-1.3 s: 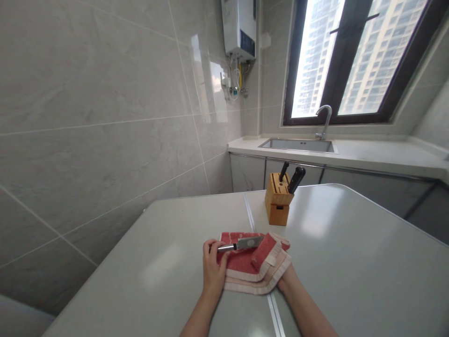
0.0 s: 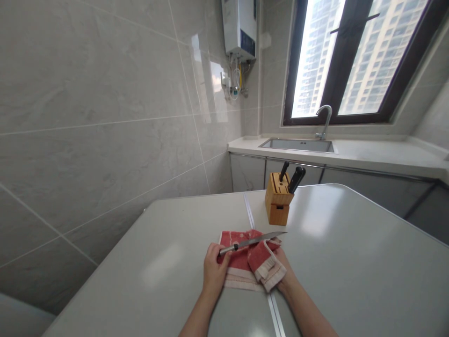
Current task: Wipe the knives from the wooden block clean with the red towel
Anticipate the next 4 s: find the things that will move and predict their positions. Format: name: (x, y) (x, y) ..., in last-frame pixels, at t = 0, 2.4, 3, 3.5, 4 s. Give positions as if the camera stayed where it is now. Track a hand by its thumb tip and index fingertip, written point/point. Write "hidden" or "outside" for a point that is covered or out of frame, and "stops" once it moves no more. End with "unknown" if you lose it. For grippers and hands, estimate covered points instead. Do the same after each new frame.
steel kitchen knife with silver and black handle: (250, 242) (241, 239) (254, 244) (257, 245) (264, 243)
left hand: (230, 250)/(230, 252) (224, 247)/(224, 250) (232, 253)/(233, 255) (240, 260)/(236, 261) (242, 266)/(245, 265)

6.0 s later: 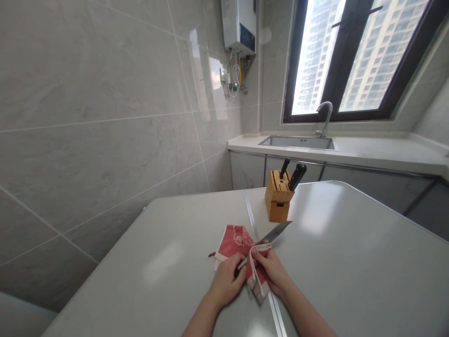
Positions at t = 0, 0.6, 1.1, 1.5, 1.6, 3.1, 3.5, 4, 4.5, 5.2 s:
left hand: (246, 267)/(249, 267) (247, 266)/(247, 269) (246, 265)/(245, 270) (245, 264)/(245, 268) (244, 264)/(245, 267) (244, 264)/(241, 272) (247, 265)/(246, 275) (244, 262)/(245, 271) (244, 263)/(242, 269) (247, 267)/(246, 271)
right hand: (253, 250)/(253, 249) (254, 249)/(252, 248) (253, 250)/(252, 249) (254, 249)/(253, 247) (254, 249)/(253, 247) (259, 241)/(255, 242) (251, 254)/(251, 245) (248, 257)/(247, 247) (249, 253)/(248, 250) (251, 251)/(250, 248)

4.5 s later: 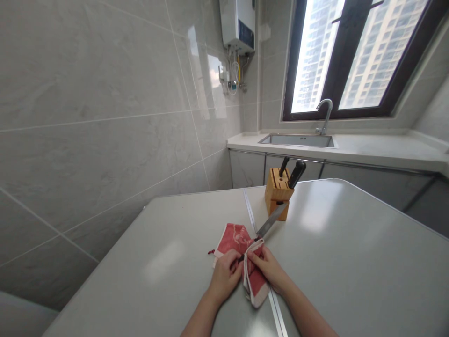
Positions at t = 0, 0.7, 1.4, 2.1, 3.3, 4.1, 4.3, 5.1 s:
left hand: (244, 261)/(242, 267) (247, 265)/(246, 268) (242, 256)/(241, 269) (244, 259)/(242, 266) (251, 267)/(242, 273) (250, 269)/(250, 273) (249, 266)/(251, 272) (243, 258)/(242, 275)
right hand: (249, 251)/(248, 247) (250, 249)/(250, 246) (251, 251)/(250, 249) (251, 249)/(248, 247) (254, 244)/(248, 247) (248, 253)/(247, 248) (250, 249)/(248, 247) (256, 242)/(250, 242)

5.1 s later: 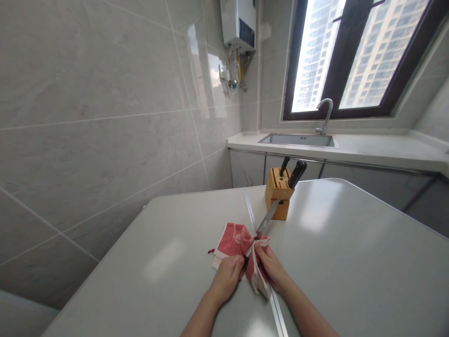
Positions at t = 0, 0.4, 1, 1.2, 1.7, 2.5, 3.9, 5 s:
steel kitchen knife with silver and black handle: (261, 229) (260, 229) (263, 230) (262, 231) (262, 231) (264, 233) (265, 195) (254, 225)
left hand: (243, 257)/(242, 274) (246, 260)/(244, 271) (245, 258)/(246, 270) (246, 260)/(246, 271) (242, 254)/(243, 267) (241, 255)/(240, 269) (244, 200)/(238, 215) (230, 246)/(232, 258)
right hand: (256, 242)/(250, 242) (255, 242)/(249, 241) (255, 244)/(250, 240) (255, 243)/(250, 240) (248, 253)/(247, 245) (254, 243)/(251, 242) (256, 245)/(250, 245) unknown

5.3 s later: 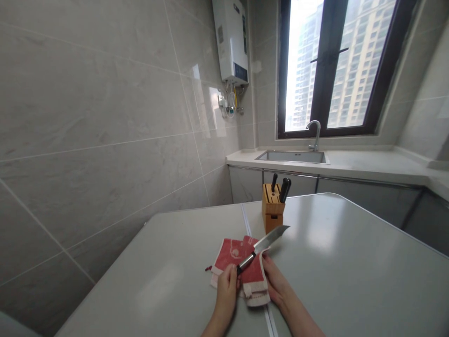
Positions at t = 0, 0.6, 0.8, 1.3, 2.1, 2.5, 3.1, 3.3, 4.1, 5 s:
steel kitchen knife with silver and black handle: (260, 247) (259, 247) (259, 246) (258, 249) (258, 249) (259, 249) (256, 249) (252, 244) (253, 247) (257, 251)
left hand: (236, 265)/(238, 280) (234, 266)/(241, 283) (242, 271)/(243, 285) (244, 273)/(243, 284) (244, 274)/(247, 280) (243, 272)/(246, 282) (240, 270)/(242, 282) (237, 268)/(239, 281) (240, 269)/(241, 282) (240, 270)/(242, 285)

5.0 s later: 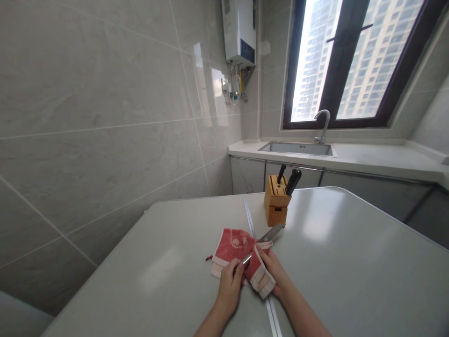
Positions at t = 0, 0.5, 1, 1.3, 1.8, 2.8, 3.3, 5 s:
steel kitchen knife with silver and black handle: (260, 243) (258, 241) (256, 238) (261, 244) (261, 244) (256, 240) (252, 237) (238, 254)
left hand: (243, 262)/(244, 276) (241, 261)/(243, 274) (239, 260)/(242, 273) (244, 263)/(246, 275) (242, 263)/(245, 276) (239, 261)/(242, 275) (237, 260)/(238, 275) (212, 253)/(221, 267)
right hand: (257, 245)/(252, 244) (256, 246)/(252, 245) (258, 245)/(253, 245) (258, 244)/(254, 243) (259, 244)/(253, 242) (259, 244)/(254, 242) (259, 245)/(254, 239) (266, 243)/(262, 241)

